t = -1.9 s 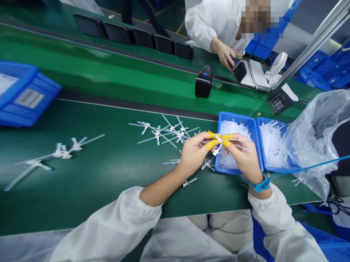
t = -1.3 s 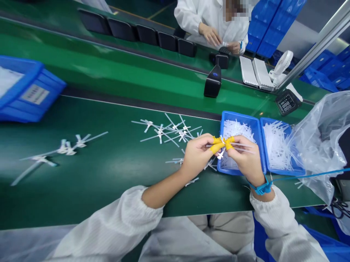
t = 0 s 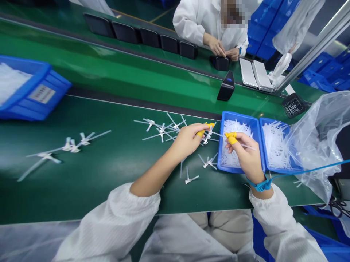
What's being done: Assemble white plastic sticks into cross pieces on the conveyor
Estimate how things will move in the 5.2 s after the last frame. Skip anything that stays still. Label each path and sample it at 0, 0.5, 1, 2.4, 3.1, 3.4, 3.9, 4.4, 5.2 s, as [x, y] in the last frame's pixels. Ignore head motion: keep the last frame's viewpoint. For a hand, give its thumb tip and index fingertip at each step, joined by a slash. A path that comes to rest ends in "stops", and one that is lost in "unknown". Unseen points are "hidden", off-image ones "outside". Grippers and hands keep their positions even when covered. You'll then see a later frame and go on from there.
white plastic cross piece: [211, 132] [209, 131] [211, 131] [218, 133] [222, 140] stops
left hand: [201, 134]/[213, 129] [198, 133]/[209, 126] [203, 129]/[209, 122] [210, 130]/[215, 127] [219, 142]/[226, 138] [220, 140]/[224, 136] [226, 142]/[221, 140] [223, 139]/[218, 138] [227, 142]/[219, 142]
right hand: [229, 138]/[227, 140] [243, 132]/[226, 138] [239, 135]/[223, 141] [232, 140]/[217, 142] [245, 133]/[227, 143] [255, 131]/[230, 140] [229, 141]/[230, 139] stops

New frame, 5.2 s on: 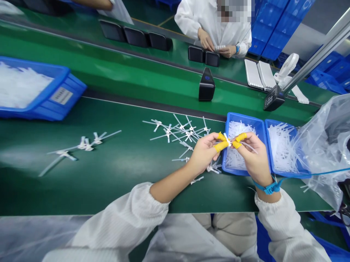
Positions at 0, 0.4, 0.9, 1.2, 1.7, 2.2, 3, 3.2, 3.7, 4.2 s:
white plastic cross piece: [229, 142] [229, 143] [229, 144] [229, 144] [227, 142] [225, 147] [221, 144] [222, 137] [210, 141] hidden
left hand: [232, 144]/[224, 144] [232, 145]/[223, 144] [231, 146]/[223, 150] [229, 146]/[225, 150] [199, 115]/[197, 112] [203, 118]/[201, 120] [208, 122]/[205, 123] [192, 110]/[190, 113] [196, 111]/[193, 114] [213, 130]/[210, 128]
right hand: [232, 143]/[237, 142] [230, 145]/[236, 142] [230, 146]/[238, 144] [230, 146]/[237, 143] [232, 143]/[233, 141] [227, 148]/[227, 146] [230, 149]/[225, 146] [238, 144]/[227, 137] [219, 156]/[214, 146] [219, 158]/[214, 159]

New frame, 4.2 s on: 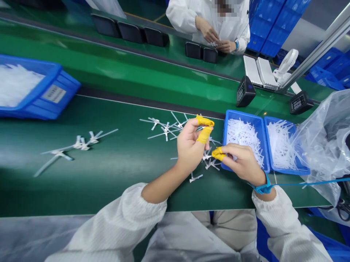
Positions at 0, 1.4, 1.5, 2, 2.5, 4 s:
white plastic cross piece: hidden [218, 140] [218, 143] [223, 145] [223, 144] [226, 146]
thin white plastic stick: hidden hidden hidden [251, 137] [245, 143] [241, 148]
left hand: [211, 127]/[208, 125] [219, 143]/[212, 138] [220, 144]/[214, 138] [228, 147]/[219, 142] [228, 148]/[219, 143] [226, 149]/[216, 147]
right hand: [218, 156]/[212, 157] [262, 136]/[258, 135] [264, 135]/[259, 134] [251, 136]/[252, 136] [235, 144]/[240, 143] [231, 149]/[236, 148]

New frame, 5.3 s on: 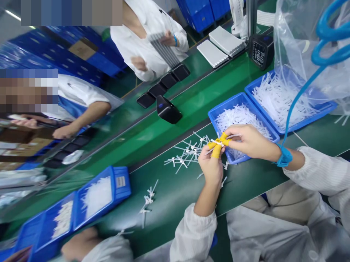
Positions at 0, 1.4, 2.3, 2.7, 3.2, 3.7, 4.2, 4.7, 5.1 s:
white plastic cross piece: hidden hidden [223, 173] [218, 161] [222, 146] [218, 144] [221, 143] stops
thin white plastic stick: hidden hidden hidden [271, 85] [261, 100] [236, 121] [232, 135] [233, 136] [234, 134]
left hand: [221, 145]/[216, 144] [231, 165]/[230, 161] [225, 176]/[224, 179] [218, 163]/[216, 161] [224, 148]/[217, 143] [220, 143]/[214, 142] [223, 145]/[218, 144] stops
right hand: [226, 143]/[222, 143] [264, 86]/[264, 88] [267, 84]/[270, 81] [262, 90]/[260, 83] [257, 101]/[254, 104] [232, 125]/[229, 126] [227, 141]/[223, 139] [226, 144]/[228, 141] [226, 146]/[227, 139]

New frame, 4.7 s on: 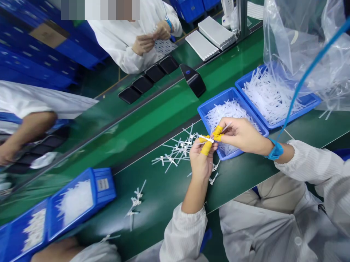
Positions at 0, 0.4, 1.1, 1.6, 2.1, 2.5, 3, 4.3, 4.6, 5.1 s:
white plastic cross piece: [211, 140] [211, 140] [212, 141] [213, 143] [212, 140] [212, 142] [213, 141] [199, 139] [200, 142] hidden
thin white plastic stick: [223, 131] [224, 129] [224, 134] [225, 135] [224, 133] [227, 136] [226, 133] [208, 129] hidden hidden
left hand: [214, 141]/[207, 140] [213, 141]/[208, 141] [215, 144]/[210, 147] [214, 144]/[211, 147] [214, 143]/[211, 143] [215, 145]/[212, 146] [215, 144]/[211, 146] [195, 142]/[194, 140] [193, 140]/[186, 134] [216, 166]/[213, 159]
right hand: [216, 140]/[217, 136] [215, 142]/[216, 135] [215, 144]/[216, 137] [214, 143]/[213, 140] [216, 140]/[213, 142] [217, 141]/[215, 145] [216, 139]/[214, 139] [217, 137]/[211, 131] [218, 137]/[213, 136] [218, 138]/[213, 138]

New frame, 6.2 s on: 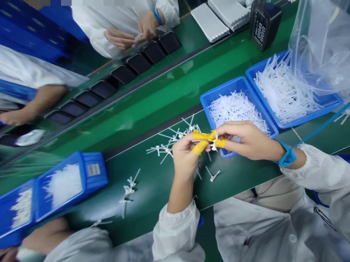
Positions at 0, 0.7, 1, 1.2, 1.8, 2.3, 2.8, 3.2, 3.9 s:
white plastic cross piece: [213, 146] [220, 142] [220, 141] [219, 139] [221, 141] [218, 137] [223, 147] [225, 152] [175, 54]
white plastic connector with sticks: [215, 136] [217, 128] [219, 120] [226, 116] [215, 130] hidden hidden hidden hidden
left hand: [209, 141]/[204, 139] [218, 142]/[203, 123] [214, 140]/[202, 126] [214, 139]/[202, 124] [217, 138]/[208, 136] [217, 138]/[213, 133] [220, 142]/[216, 136] [223, 144]/[220, 140] [156, 32]/[168, 50]
right hand: [218, 144]/[212, 143] [220, 132]/[219, 137] [224, 120]/[222, 125] [227, 115]/[225, 118] [220, 135]/[218, 140] [218, 140]/[206, 125] [239, 127]/[232, 117] [269, 105]/[267, 101] [274, 103]/[273, 104]

